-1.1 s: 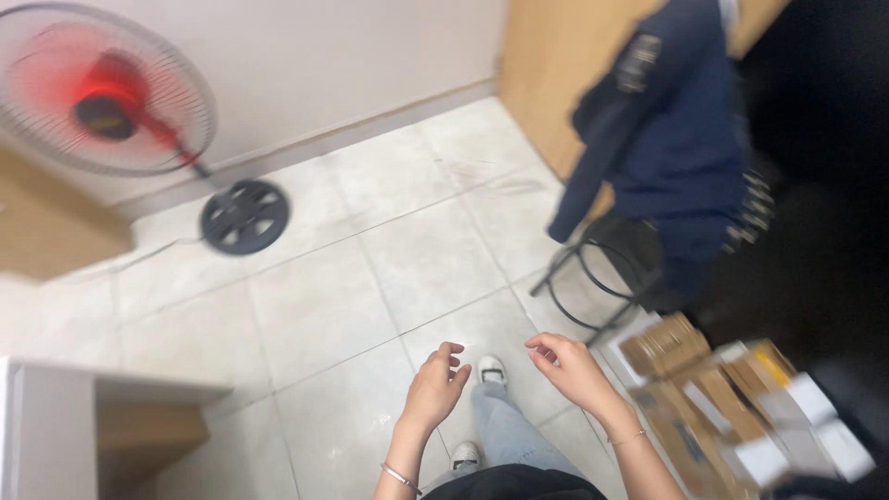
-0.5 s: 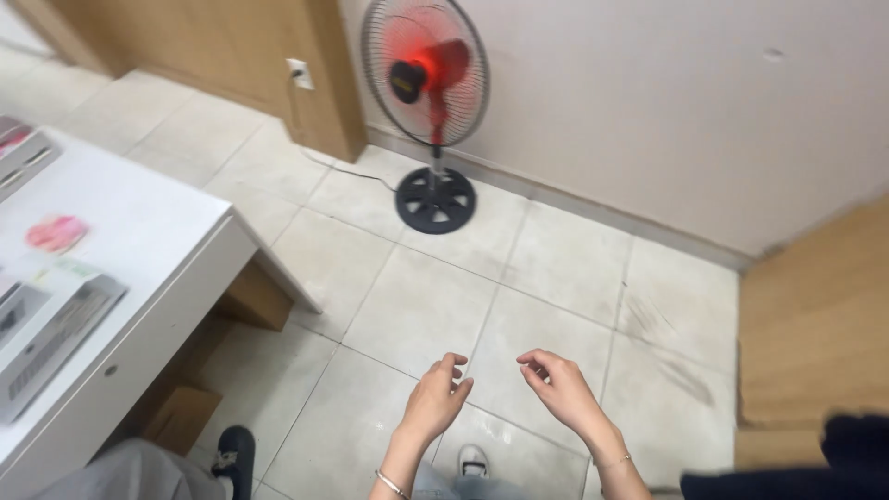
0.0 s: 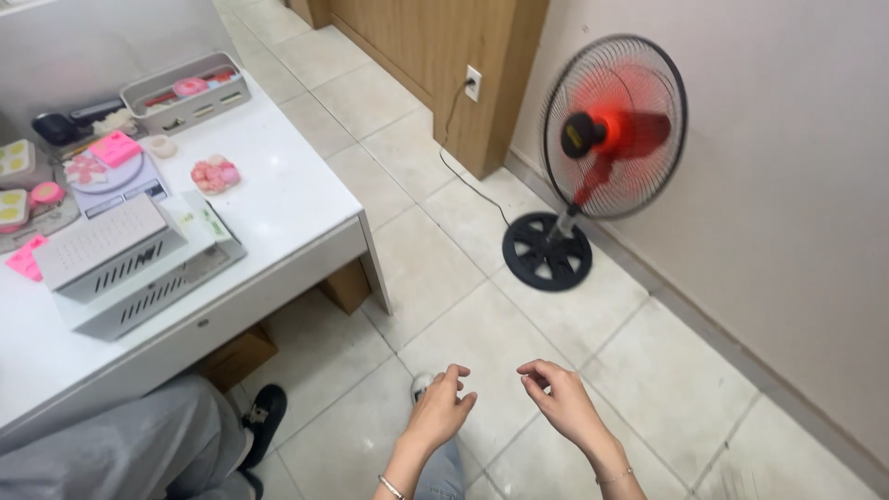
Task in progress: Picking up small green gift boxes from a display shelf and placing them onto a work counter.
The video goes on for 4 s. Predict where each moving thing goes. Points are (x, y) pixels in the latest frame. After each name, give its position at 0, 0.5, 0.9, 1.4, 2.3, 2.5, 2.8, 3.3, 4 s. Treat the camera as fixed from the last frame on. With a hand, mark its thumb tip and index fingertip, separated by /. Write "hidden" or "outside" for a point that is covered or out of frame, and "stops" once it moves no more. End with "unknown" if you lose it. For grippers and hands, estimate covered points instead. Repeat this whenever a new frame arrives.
left hand: (473, 394)/(463, 373) (436, 213)/(427, 199) (426, 129)/(407, 113) (393, 64)/(378, 61) outside outside outside outside outside
right hand: (523, 378)/(520, 373) (475, 196)/(474, 192) (450, 98)/(447, 100) (407, 26)/(404, 29) outside outside outside outside outside

